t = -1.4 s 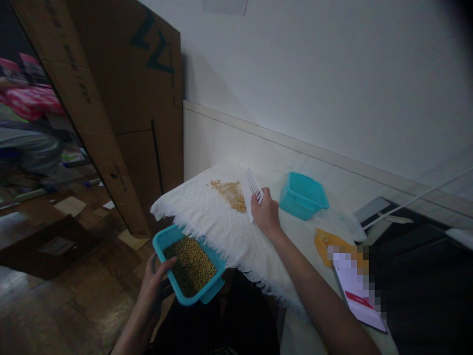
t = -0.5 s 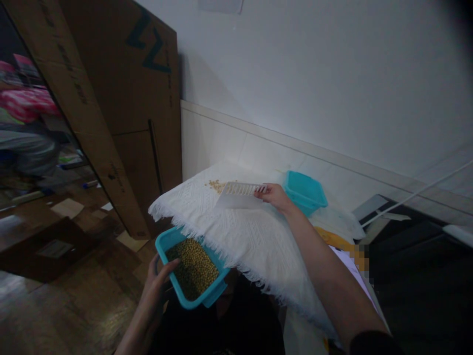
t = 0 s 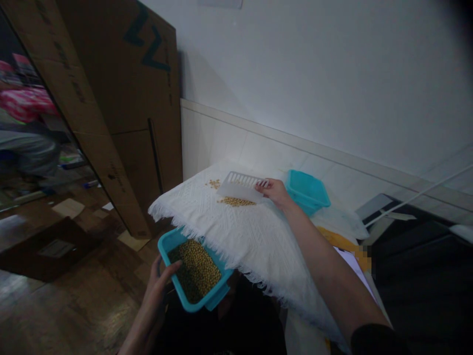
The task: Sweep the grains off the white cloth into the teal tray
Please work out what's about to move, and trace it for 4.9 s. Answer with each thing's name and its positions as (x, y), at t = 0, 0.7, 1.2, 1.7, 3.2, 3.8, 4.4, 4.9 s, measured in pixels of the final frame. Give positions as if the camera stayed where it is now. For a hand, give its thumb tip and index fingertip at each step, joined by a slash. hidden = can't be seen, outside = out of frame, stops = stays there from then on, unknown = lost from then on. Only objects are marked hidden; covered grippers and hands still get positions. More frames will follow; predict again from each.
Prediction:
teal plastic tray with soybeans: (195, 269) (196, 270) (198, 270) (198, 269) (212, 280) (205, 276) (202, 272) (199, 272)
white slotted plastic scraper: (243, 186) (236, 191) (230, 197) (281, 206) (269, 240) (266, 240) (250, 238) (271, 235)
left hand: (180, 258)/(166, 251) (182, 258)/(168, 251) (184, 258)/(171, 251) (184, 259)/(171, 251) (196, 268)/(187, 255) (192, 266)/(180, 253) (188, 263)/(176, 253) (186, 263)/(173, 253)
right hand: (251, 186)/(255, 187) (244, 190)/(250, 192) (238, 198)/(243, 201) (288, 208)/(289, 211) (281, 252)/(281, 261) (276, 255)/(278, 259) (264, 251)/(261, 249) (284, 246)/(283, 246)

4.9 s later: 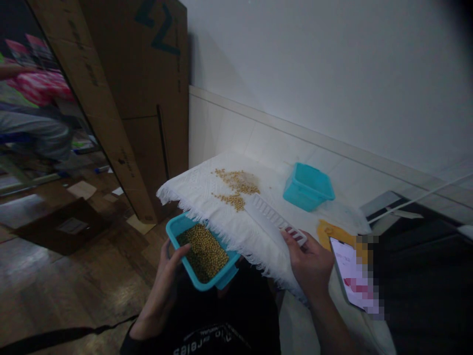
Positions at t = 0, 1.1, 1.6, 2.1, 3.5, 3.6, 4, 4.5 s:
white slotted plastic scraper: (272, 220) (255, 218) (271, 214) (268, 219) (267, 214) (266, 215) (266, 216) (256, 213)
right hand: (283, 230)/(283, 231) (265, 223)/(264, 224) (281, 221)/(282, 223) (277, 227)/(279, 228) (278, 220)/(280, 224) (277, 220)/(279, 224) (275, 222)/(277, 226) (265, 219)/(267, 222)

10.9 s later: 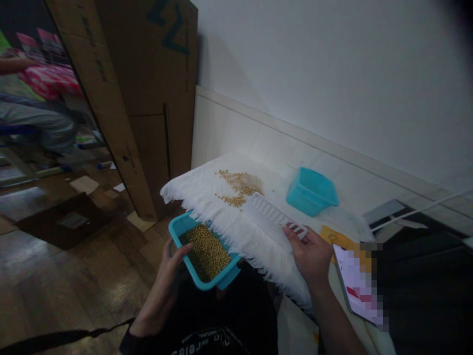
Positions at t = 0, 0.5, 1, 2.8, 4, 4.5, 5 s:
white slotted plastic scraper: (272, 219) (263, 212) (259, 212) (269, 214) (261, 211) (252, 213) (259, 217)
right hand: (283, 225)/(285, 229) (272, 217)/(273, 223) (268, 218)/(269, 223) (279, 217)/(281, 221) (269, 217)/(270, 222) (262, 218)/(263, 219) (270, 225)/(271, 226)

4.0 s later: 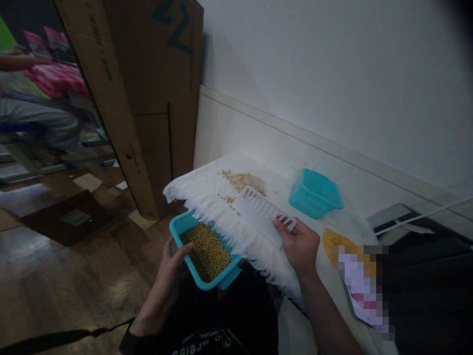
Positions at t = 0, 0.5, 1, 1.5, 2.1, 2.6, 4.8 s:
white slotted plastic scraper: (265, 212) (256, 214) (262, 218) (271, 208) (264, 198) (260, 206) (276, 228)
right hand: (273, 218)/(274, 223) (266, 219)/(266, 220) (274, 226)/(274, 227) (278, 214)/(278, 218) (273, 201)/(273, 204) (271, 209)/(271, 209) (286, 237)/(287, 239)

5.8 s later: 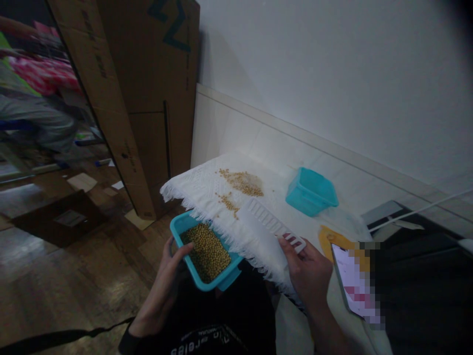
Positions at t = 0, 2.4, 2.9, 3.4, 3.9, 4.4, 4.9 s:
white slotted plastic scraper: (269, 228) (235, 197) (267, 202) (276, 215) (275, 221) (274, 219) (269, 219)
right hand: (280, 236)/(280, 239) (243, 199)/(246, 197) (278, 204)/(278, 204) (285, 224)/(283, 229) (287, 232)/(285, 234) (285, 230)/(284, 232) (280, 229)/(279, 232)

